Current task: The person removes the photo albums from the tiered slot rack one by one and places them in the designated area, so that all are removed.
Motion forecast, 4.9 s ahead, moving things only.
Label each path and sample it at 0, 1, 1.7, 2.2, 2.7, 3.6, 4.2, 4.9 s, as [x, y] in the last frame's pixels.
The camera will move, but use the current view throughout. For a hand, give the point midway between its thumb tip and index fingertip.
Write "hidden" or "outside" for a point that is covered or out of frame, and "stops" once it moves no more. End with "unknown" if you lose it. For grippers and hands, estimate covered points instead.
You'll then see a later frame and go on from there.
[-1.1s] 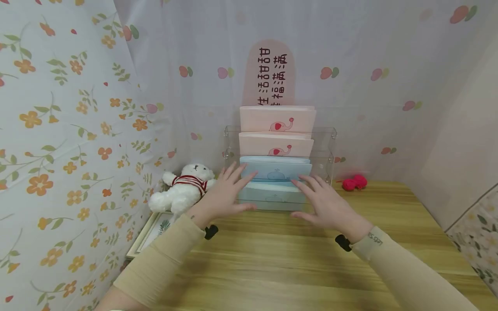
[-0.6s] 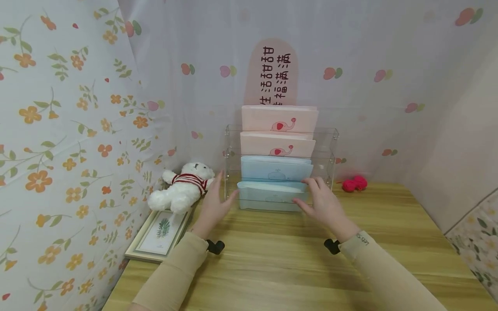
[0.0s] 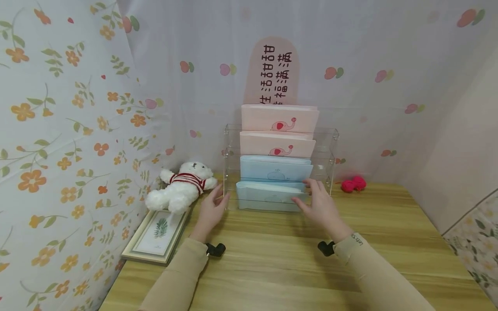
blue whale photo album: [270, 195] [269, 195] [269, 191] [270, 202] [274, 231] [272, 229] [269, 233] [270, 235]
right hand: [301, 190] [291, 190] [293, 187] [296, 193] [296, 214] [291, 212] [286, 215] [290, 204]

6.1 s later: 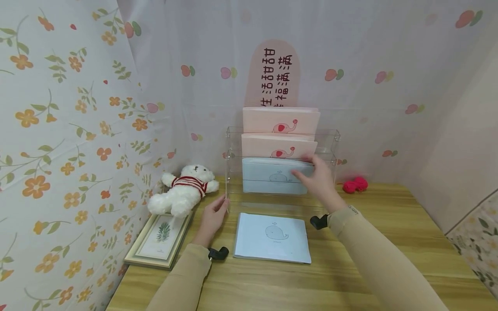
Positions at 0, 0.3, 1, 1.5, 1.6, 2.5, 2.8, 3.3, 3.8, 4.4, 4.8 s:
blue whale photo album: [277, 175] [277, 175] [277, 176] [277, 172] [276, 170] [272, 202] [272, 222] [264, 261] [267, 274] [271, 281] [273, 283]
right hand: [299, 165] [297, 166] [297, 169] [299, 165] [301, 165] [299, 195] [299, 213] [290, 244] [289, 255] [291, 260] [291, 262]

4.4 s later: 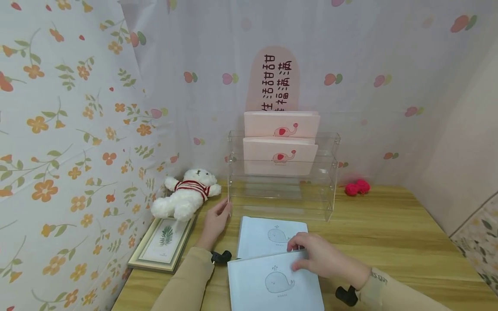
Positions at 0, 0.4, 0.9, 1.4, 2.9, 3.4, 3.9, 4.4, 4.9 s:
pink elephant photo album: [280, 157] [280, 157] [280, 157] [280, 157] [280, 157] [278, 156] [277, 156] [278, 153] [284, 145]
right hand: [293, 262] [293, 265] [293, 271] [292, 272] [312, 143] [302, 144] [301, 145] [304, 145] [316, 136]

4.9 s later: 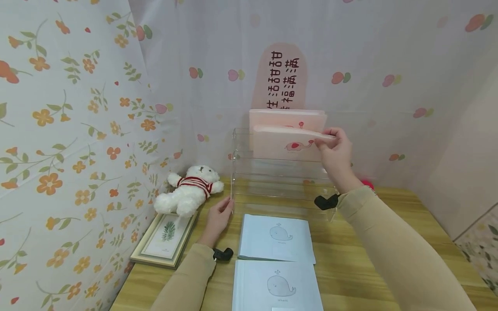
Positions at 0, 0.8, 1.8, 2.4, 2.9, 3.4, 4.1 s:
pink elephant photo album: [291, 144] [311, 177] [344, 228] [359, 238] [355, 236] [349, 234] [351, 238]
right hand: [321, 136] [345, 169] [373, 217] [387, 223] [381, 222] [370, 216] [370, 218]

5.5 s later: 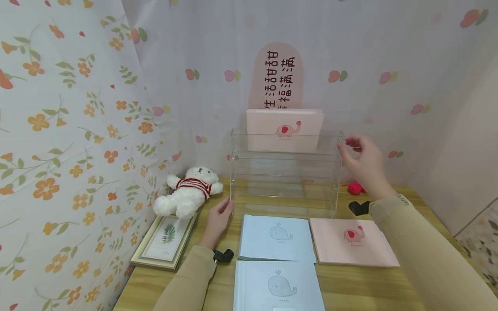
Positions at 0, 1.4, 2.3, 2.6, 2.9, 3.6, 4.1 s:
pink elephant photo album: [284, 130] [284, 131] [285, 127] [293, 116] [302, 125] [324, 198] [336, 232]
right hand: [346, 143] [310, 117] [314, 117] [326, 108] [340, 114] [361, 189] [369, 220]

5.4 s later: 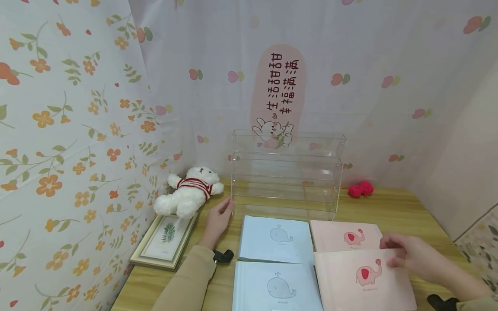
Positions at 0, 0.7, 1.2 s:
right hand: [386, 257] [382, 264] [380, 268]

